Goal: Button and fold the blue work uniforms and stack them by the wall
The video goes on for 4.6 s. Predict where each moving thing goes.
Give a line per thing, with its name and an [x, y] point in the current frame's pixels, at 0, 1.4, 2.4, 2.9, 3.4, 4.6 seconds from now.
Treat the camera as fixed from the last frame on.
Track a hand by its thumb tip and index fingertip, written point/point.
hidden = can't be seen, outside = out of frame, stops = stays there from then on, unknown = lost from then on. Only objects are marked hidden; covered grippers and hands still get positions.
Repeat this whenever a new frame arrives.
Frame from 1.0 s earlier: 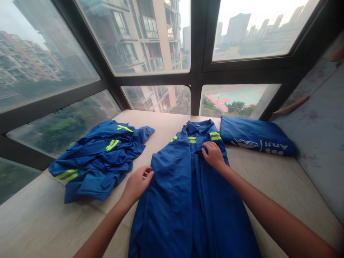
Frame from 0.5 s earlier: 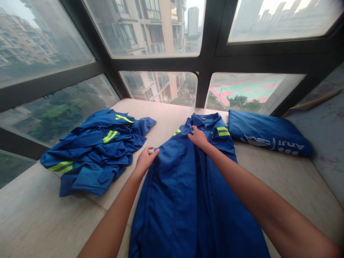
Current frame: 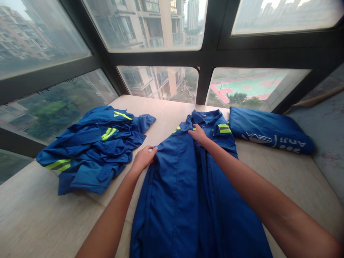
blue work jacket with reflective stripes: [193, 181] [194, 181] [198, 192] [199, 190] [202, 191] [195, 173]
left hand: [158, 149]/[155, 150] [158, 141]/[155, 138] [149, 213]/[143, 190] [143, 206]/[137, 186] [154, 207]/[153, 189] [150, 222]/[144, 214]
right hand: [190, 131]/[192, 125] [186, 129]/[186, 121] outside unknown

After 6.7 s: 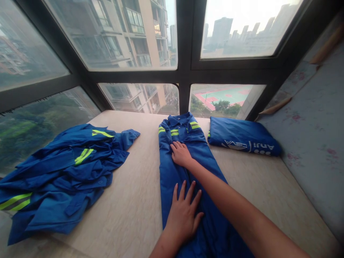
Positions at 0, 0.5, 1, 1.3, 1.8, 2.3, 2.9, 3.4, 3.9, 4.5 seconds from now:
blue work jacket with reflective stripes: [189, 178] [189, 178] [189, 178] [189, 178] [189, 178] [189, 178] [189, 178] [192, 198] [195, 200] [189, 176]
left hand: [201, 213]/[203, 190] [202, 228]/[204, 202] [202, 243]/[204, 216] [198, 234]/[203, 216] [177, 151]/[172, 142] [177, 164]/[176, 157] [199, 207]/[198, 187] [204, 216]/[206, 197] unknown
right hand: [172, 153]/[170, 145] [176, 158]/[176, 149] [188, 142]/[185, 138] [193, 140]/[191, 135] [188, 147]/[192, 139] [185, 160]/[181, 154] [205, 219]/[198, 199] outside [198, 215]/[193, 195] [223, 172]/[222, 165]

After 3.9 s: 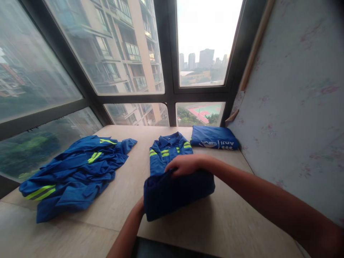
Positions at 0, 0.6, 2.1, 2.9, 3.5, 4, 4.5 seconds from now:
blue work jacket with reflective stripes: [176, 179] [176, 171] [174, 174] [181, 190] [181, 188] [181, 188] [177, 170]
right hand: [171, 174]/[170, 166] [197, 161]/[198, 158] [188, 154]/[186, 149] [206, 183]/[197, 180] [205, 182]/[196, 182] [204, 181]/[196, 180] [200, 158]/[198, 158]

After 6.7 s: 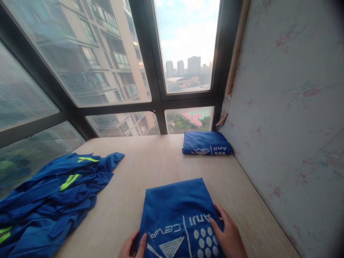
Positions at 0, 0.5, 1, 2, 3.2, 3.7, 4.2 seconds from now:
blue work jacket with reflective stripes: [180, 222] [192, 219] [202, 208] [205, 137] [207, 142] stops
blue work jacket with reflective stripes: [62, 188] [62, 188] [62, 188] [62, 188] [62, 188] [60, 196] [78, 180]
right hand: [213, 218]/[213, 205] [229, 218]/[232, 208] [235, 210]/[234, 205] [222, 142]/[226, 137] unknown

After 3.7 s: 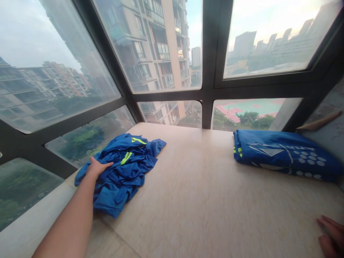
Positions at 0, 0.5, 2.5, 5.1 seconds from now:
blue work jacket with reflective stripes: [120, 163] [135, 159] [237, 175] [222, 205]
left hand: [112, 160]/[97, 157] [133, 145]/[138, 134] outside/[123, 7] [162, 208]/[162, 206]

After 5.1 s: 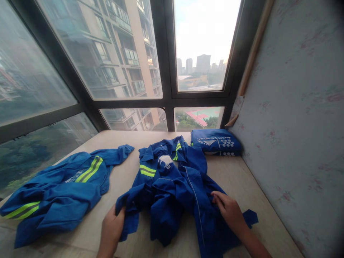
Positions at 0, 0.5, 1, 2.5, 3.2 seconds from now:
blue work jacket with reflective stripes: [177, 188] [172, 192] [167, 197] [168, 167] [169, 170]
right hand: [215, 197]/[208, 195] [196, 207]/[192, 197] [191, 156]/[189, 153] [180, 149]/[177, 143] [202, 187]/[203, 177]

